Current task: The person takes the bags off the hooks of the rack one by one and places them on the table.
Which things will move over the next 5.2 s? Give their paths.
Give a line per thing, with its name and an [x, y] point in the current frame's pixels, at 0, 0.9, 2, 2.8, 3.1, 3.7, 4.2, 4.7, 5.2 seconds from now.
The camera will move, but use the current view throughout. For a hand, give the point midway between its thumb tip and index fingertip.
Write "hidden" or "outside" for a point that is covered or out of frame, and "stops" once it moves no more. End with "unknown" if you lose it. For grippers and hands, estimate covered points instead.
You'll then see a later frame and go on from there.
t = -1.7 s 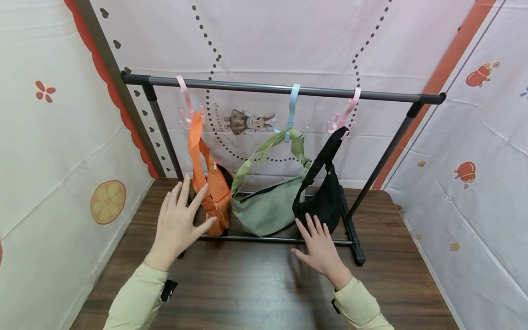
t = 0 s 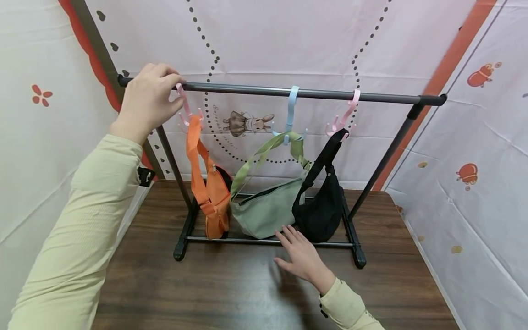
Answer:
right hand: [271, 246] [249, 227] [202, 141] [187, 133] [190, 121] [193, 100] [205, 95] [211, 101] [207, 109]

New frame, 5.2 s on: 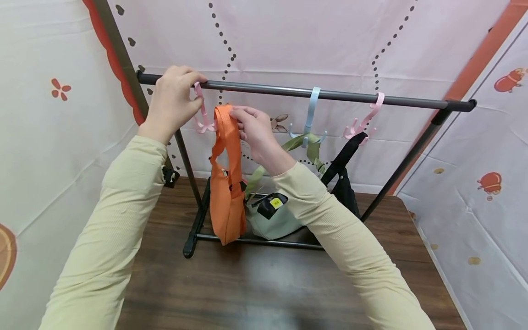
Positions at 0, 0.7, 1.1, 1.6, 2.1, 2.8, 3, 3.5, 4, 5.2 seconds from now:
orange shoulder bag: [228, 209] [229, 235] [238, 250] [240, 256] [236, 260] [239, 248] [232, 240] [218, 248] [208, 264] [190, 259]
left hand: [198, 86] [194, 98] [172, 148] [189, 210] [197, 222] [184, 229] [175, 230] [150, 235] [140, 240] [127, 239]
right hand: [225, 109] [223, 123] [220, 131] [216, 137] [218, 138] [242, 140] [251, 144] [245, 172] [248, 191] [241, 263]

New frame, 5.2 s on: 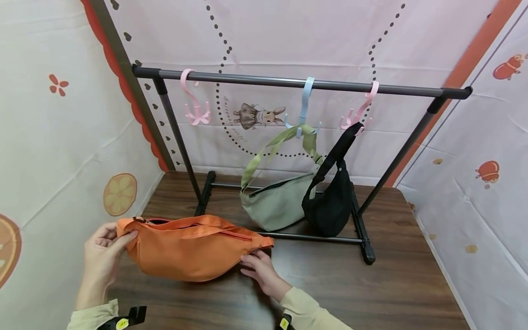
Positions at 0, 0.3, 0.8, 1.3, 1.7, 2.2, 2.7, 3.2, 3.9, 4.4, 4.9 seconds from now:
orange shoulder bag: [190, 251] [190, 253] [179, 255] [172, 255] [171, 254] [169, 254] [172, 254] [172, 257] [172, 258] [202, 262] [202, 262]
left hand: [127, 231] [125, 233] [116, 222] [117, 218] [117, 221] [119, 223] [121, 227] [126, 235] [132, 216] [203, 187] [249, 182]
right hand: [240, 254] [239, 252] [227, 249] [216, 250] [216, 246] [212, 241] [213, 242] [212, 245] [219, 243] [259, 222] [289, 211]

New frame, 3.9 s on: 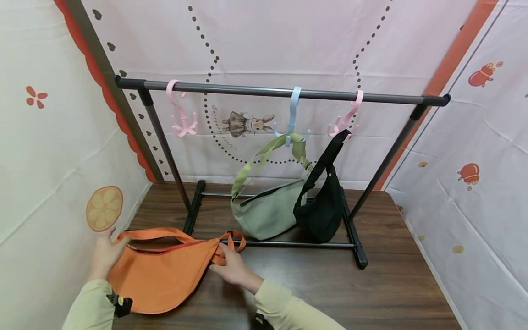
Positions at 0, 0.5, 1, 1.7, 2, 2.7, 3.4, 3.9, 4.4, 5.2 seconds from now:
orange shoulder bag: [160, 274] [195, 279] stops
left hand: [117, 229] [192, 198] [239, 191] [275, 168] [288, 139] [297, 102] [294, 97] stops
right hand: [210, 254] [250, 231] [280, 219] [298, 212] [298, 213] [296, 217] [291, 221] [292, 215] [299, 168] [299, 138]

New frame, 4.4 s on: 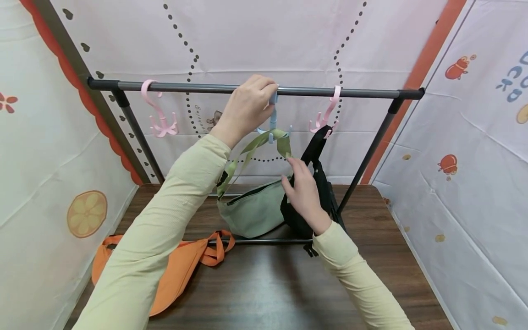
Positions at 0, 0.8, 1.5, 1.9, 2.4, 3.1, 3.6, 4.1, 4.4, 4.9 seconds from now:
green shoulder bag: [252, 212] [253, 211] [253, 210] [254, 212] [262, 203] [263, 213] [267, 227] [258, 221] [258, 223] [258, 227]
left hand: [271, 95] [271, 95] [271, 94] [271, 94] [271, 95] [272, 95] [263, 103] [236, 183] [231, 216] [236, 249]
right hand: [282, 166] [281, 136] [289, 132] [292, 122] [292, 109] [286, 106] [280, 117] [280, 113] [279, 112] [275, 112]

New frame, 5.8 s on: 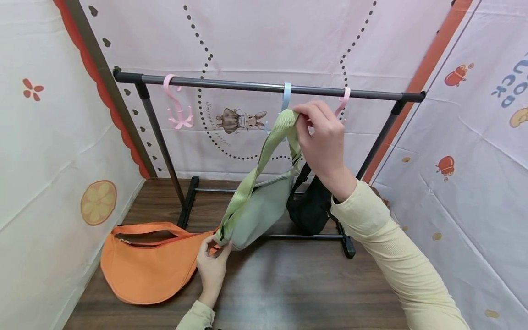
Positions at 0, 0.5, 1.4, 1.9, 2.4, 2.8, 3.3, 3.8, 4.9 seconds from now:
green shoulder bag: [257, 213] [248, 218] [252, 252] [249, 260] [240, 248] [237, 245] [238, 246] [243, 252] [248, 266]
left hand: [221, 240] [201, 238] [195, 258] [196, 258] [186, 250] [181, 246] [183, 247] [187, 244] [197, 251]
right hand: [294, 109] [302, 118] [273, 162] [280, 188] [302, 225] [286, 235] [280, 230] [285, 236] [293, 257]

